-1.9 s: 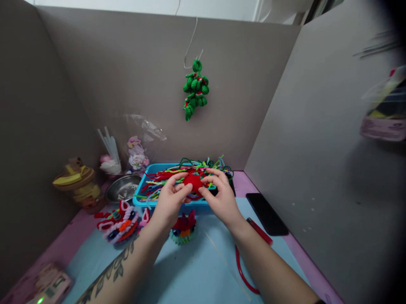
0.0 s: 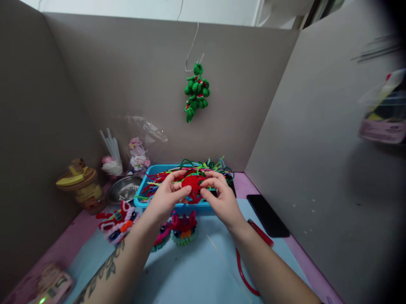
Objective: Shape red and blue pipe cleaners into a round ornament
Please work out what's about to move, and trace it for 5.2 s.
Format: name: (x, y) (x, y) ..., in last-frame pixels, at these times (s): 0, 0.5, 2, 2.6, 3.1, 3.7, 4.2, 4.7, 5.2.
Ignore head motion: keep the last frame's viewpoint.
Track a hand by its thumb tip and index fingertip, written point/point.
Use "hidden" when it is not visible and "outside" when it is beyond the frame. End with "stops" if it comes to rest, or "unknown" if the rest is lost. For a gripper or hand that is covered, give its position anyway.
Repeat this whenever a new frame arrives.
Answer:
round red pipe-cleaner ornament: (193, 187) (196, 190) (196, 188) (194, 193) (198, 185) (199, 179) (199, 179) (199, 180) (202, 180)
left hand: (192, 187)/(187, 173) (197, 191)/(192, 178) (196, 198)/(195, 177) (194, 198)/(194, 179) (188, 186)/(185, 177) (197, 187)/(193, 197) (198, 186)/(193, 197) (201, 188)/(194, 200) (202, 191)/(199, 199)
right hand: (202, 189)/(202, 187) (205, 193)/(200, 192) (201, 196)/(205, 198) (202, 193)/(203, 191) (206, 186)/(208, 191) (204, 187)/(205, 191) (206, 186)/(207, 186) (210, 188)/(205, 187) (208, 189)/(208, 196)

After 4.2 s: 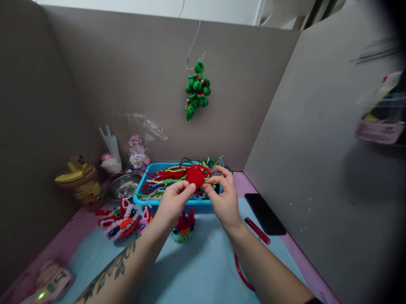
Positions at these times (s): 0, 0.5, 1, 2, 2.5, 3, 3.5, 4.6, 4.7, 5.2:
left hand: (197, 184)/(192, 195) (200, 186)/(194, 197) (201, 189)/(198, 197) (194, 185)/(190, 192) (196, 186)/(192, 195) (196, 187)/(195, 194) (197, 188)/(196, 191) (195, 187)/(195, 194) (193, 186)/(194, 193) (193, 186)/(195, 183)
right hand: (206, 184)/(206, 184) (209, 186)/(204, 185) (207, 187)/(208, 194) (203, 185)/(204, 188) (203, 185)/(205, 191) (199, 188)/(205, 195) (203, 187)/(203, 186) (201, 193)/(203, 195) (202, 191)/(203, 193) (205, 187)/(206, 190)

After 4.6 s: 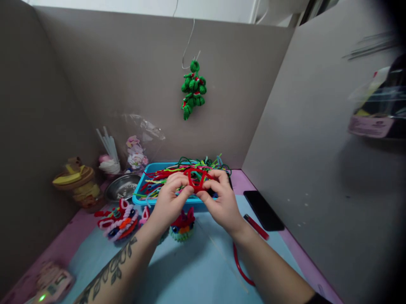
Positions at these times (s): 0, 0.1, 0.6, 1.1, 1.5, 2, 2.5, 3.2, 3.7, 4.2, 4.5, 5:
left hand: (193, 185)/(194, 193) (191, 184)/(192, 191) (191, 185)/(193, 182) (192, 183)/(191, 187) (194, 187)/(194, 191) (193, 189)/(192, 192) (191, 183)/(190, 188) (192, 190)/(190, 195) (192, 184)/(185, 174) (190, 185)/(190, 185) (192, 186)/(192, 191) (189, 181)/(182, 172)
right hand: (200, 191)/(201, 193) (200, 190)/(201, 191) (203, 185)/(204, 189) (205, 183)/(208, 178) (201, 188)/(204, 192) (199, 193)/(202, 195) (207, 182)/(208, 176) (200, 191)/(202, 197) (203, 182)/(200, 183) (204, 184)/(203, 179) (200, 187)/(202, 193) (203, 182)/(205, 188)

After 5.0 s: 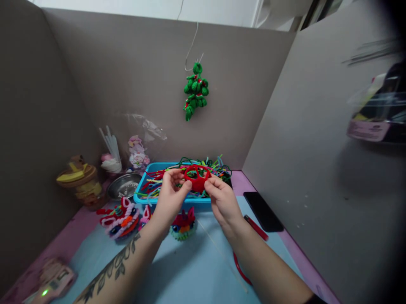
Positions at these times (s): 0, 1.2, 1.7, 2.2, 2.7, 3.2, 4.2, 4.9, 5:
round red pipe-cleaner ornament: (197, 178) (197, 181) (198, 181) (196, 181) (193, 185) (188, 191) (189, 199) (189, 206) (189, 208)
left hand: (190, 181)/(183, 172) (189, 180)/(186, 176) (198, 190)/(195, 193) unknown
right hand: (204, 182)/(206, 188) (203, 182)/(206, 187) (201, 186)/(206, 191) (201, 185)/(201, 183) (199, 188)/(198, 175) (197, 196)/(193, 181) (197, 201)/(193, 185) (196, 201)/(193, 192) (194, 204)/(193, 194)

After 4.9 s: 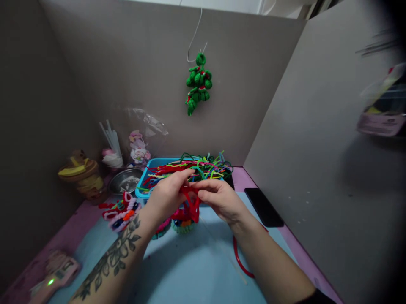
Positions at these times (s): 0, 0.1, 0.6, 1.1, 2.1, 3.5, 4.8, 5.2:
round red pipe-cleaner ornament: (190, 201) (190, 203) (189, 192) (191, 201) (191, 193) (189, 199) (195, 181) (194, 179)
left hand: (188, 188)/(192, 173) (187, 189)/(192, 175) (197, 184)/(191, 176) (188, 189)/(191, 192) (191, 186)/(188, 182) (188, 188)/(188, 190) (189, 178)/(193, 169) (193, 181)/(193, 171)
right hand: (198, 196)/(194, 187) (196, 199)/(194, 190) (200, 191)/(196, 181) (197, 199)/(194, 187) (200, 192)/(195, 182) (195, 203)/(195, 188) (202, 190)/(201, 171) (200, 187)/(200, 180)

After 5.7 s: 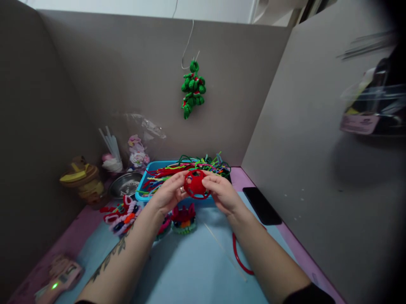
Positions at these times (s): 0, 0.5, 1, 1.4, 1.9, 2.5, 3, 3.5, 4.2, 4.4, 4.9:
round red pipe-cleaner ornament: (197, 184) (200, 238) (198, 253) (197, 253) (204, 239) (214, 214) (220, 201) (141, 155) (126, 155) (125, 154) (121, 153)
pile of multicolored pipe cleaners: (181, 168) (181, 168) (181, 168) (181, 168) (181, 168) (181, 168) (181, 168) (181, 168) (173, 173) (175, 173) (164, 176)
left hand: (187, 178)/(191, 173) (174, 168)/(175, 168) (182, 178)/(182, 177) (190, 223)/(195, 215) (201, 243)/(211, 224) (215, 216)/(217, 199) (216, 204)/(210, 189) (143, 161)/(137, 154) (127, 159)/(121, 151) (125, 159)/(119, 151) (123, 158)/(116, 151)
right hand: (201, 181)/(202, 186) (202, 229)/(209, 238) (209, 226)/(206, 231) (211, 255)/(206, 248) (218, 236)/(212, 238) (224, 223)/(222, 222) (226, 207)/(225, 211) (201, 180)/(200, 183) (182, 180)/(174, 170) (187, 169)/(183, 166) (176, 173)/(176, 168)

